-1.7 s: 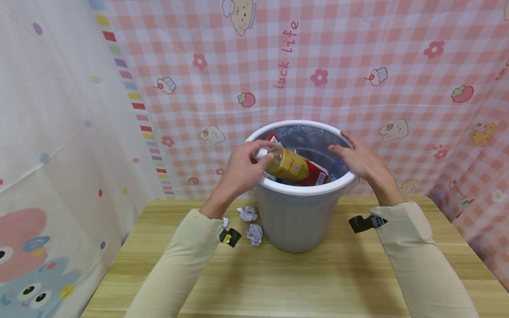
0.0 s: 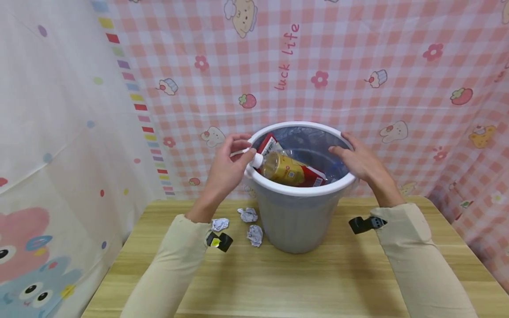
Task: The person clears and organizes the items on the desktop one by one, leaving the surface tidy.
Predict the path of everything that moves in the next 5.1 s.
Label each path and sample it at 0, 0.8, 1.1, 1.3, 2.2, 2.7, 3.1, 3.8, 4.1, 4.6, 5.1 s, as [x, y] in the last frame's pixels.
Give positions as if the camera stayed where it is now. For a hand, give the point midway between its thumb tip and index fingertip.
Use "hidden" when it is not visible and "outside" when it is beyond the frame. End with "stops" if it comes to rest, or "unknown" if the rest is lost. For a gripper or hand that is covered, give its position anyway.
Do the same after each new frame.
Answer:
left hand: [252, 145] [223, 161] [222, 177] [222, 185] [229, 203] [236, 213] [242, 220] [252, 223] [254, 224] [257, 230] [257, 232]

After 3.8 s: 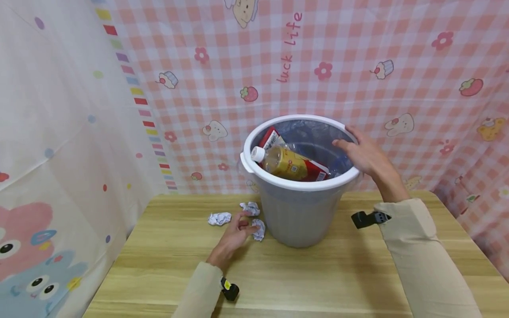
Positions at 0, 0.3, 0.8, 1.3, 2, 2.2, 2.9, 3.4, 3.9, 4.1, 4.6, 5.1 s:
crumpled paper ball: [258, 230] [258, 230] [258, 229] [257, 230] [252, 228] [250, 228] [238, 219] [227, 212] [223, 201] [221, 195] [216, 176] [217, 156]
left hand: [254, 218] [256, 219] [260, 225] [259, 227] [255, 223] [254, 222] [241, 212] [231, 204] [226, 193] [224, 188] [219, 170] [219, 150]

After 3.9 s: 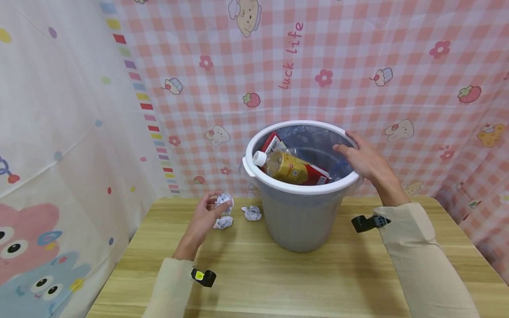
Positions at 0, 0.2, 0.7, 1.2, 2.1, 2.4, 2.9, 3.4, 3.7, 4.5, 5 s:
crumpled paper ball: [225, 204] [223, 198] [219, 179] [220, 160] [249, 138] [267, 135] [284, 140] [297, 153] [301, 159] [316, 172] hidden
left hand: [228, 196] [227, 191] [222, 174] [222, 154] [250, 133] [266, 129] [286, 135] [299, 148] [303, 155] stops

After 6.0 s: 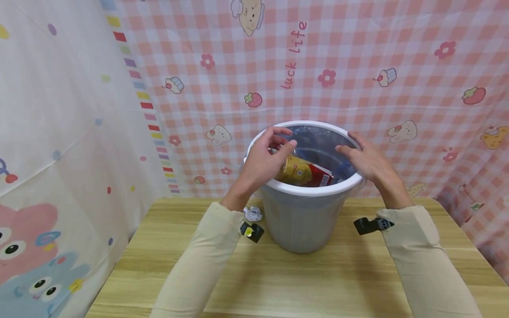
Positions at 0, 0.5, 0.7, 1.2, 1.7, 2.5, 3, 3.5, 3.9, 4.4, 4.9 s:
left hand: [291, 140] [274, 134] [266, 133] [239, 141] [227, 161] [217, 190] [217, 204] [220, 211] [221, 212] [223, 215] [226, 219]

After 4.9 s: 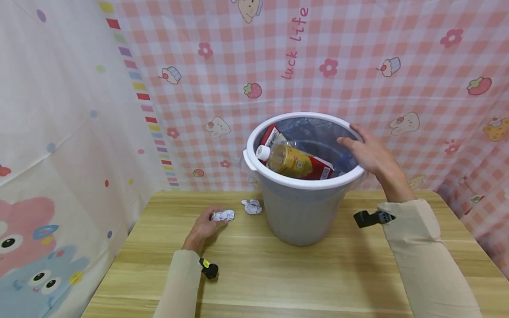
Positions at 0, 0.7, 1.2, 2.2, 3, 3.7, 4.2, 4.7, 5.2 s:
elongated crumpled paper wad: [223, 216] [225, 217] [224, 214] [222, 211] [220, 195] [217, 182] [215, 170] [215, 154] [224, 136]
left hand: [226, 213] [226, 215] [225, 212] [219, 205] [217, 190] [213, 178] [210, 165] [208, 149] [217, 133]

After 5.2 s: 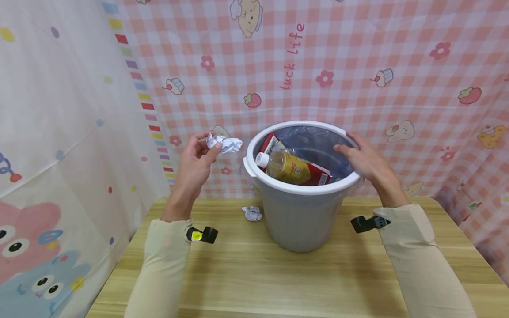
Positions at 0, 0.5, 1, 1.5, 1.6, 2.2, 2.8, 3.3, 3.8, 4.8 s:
elongated crumpled paper wad: [224, 143] [249, 136] [272, 130] [285, 131] [286, 132] [287, 136] [308, 152] hidden hidden hidden
left hand: [218, 140] [242, 133] [264, 126] [278, 127] [278, 127] [281, 129] [281, 130] [279, 130] [274, 130] [266, 127]

